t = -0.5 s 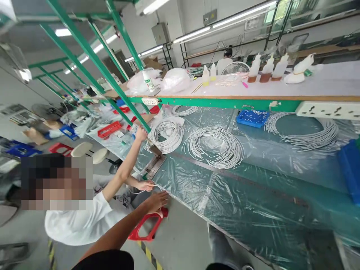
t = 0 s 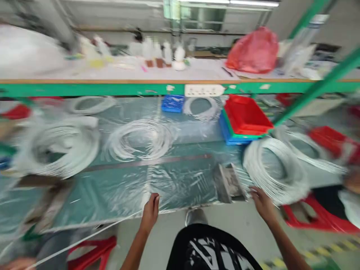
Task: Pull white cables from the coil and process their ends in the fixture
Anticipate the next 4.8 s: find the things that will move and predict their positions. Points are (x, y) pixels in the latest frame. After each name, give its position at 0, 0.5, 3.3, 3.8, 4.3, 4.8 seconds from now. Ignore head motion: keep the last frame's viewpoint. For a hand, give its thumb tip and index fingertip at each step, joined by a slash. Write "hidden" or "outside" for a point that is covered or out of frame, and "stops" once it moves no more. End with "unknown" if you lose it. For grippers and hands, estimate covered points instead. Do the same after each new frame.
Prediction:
white cable: (84, 240) (138, 202) (155, 198) (161, 169) (163, 153) hidden
left hand: (159, 196)/(160, 198) (217, 181)/(218, 186) (127, 196)/(128, 184) unknown
right hand: (253, 194)/(250, 190) (234, 178)/(238, 181) unknown

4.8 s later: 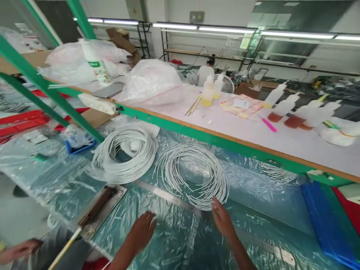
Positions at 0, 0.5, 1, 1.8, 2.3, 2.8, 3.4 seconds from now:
white cable: outside outside outside (179, 255) (172, 248) (168, 248) (165, 231)
left hand: (153, 219)/(156, 216) outside outside outside outside outside outside

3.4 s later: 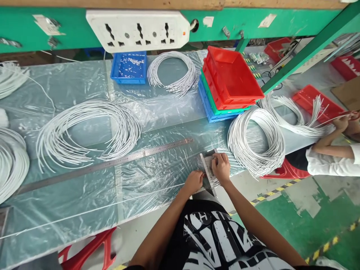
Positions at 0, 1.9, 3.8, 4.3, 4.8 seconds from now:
white cable: (96, 209) (131, 237) hidden hidden hidden

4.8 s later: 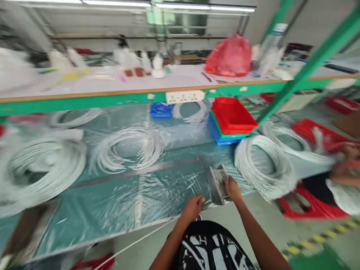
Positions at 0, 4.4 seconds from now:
white cable: (132, 245) (153, 151)
left hand: (204, 200)/(207, 205) (81, 173)/(88, 178)

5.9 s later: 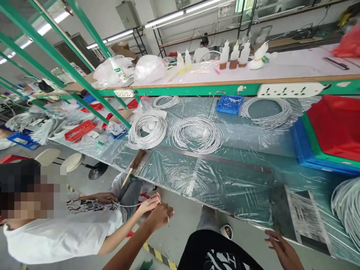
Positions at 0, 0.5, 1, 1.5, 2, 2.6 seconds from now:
white cable: (129, 205) (176, 195) (192, 176) (193, 172) (193, 168) (184, 167)
left hand: (174, 211)/(170, 219) (246, 218)/(247, 214) (268, 195)/(267, 201) (279, 200)/(280, 204) (280, 201)/(282, 205) (282, 203)/(284, 207)
right hand: (269, 235)/(265, 233) (248, 207)/(250, 217) (311, 194)/(308, 191) (306, 197)/(306, 190) stops

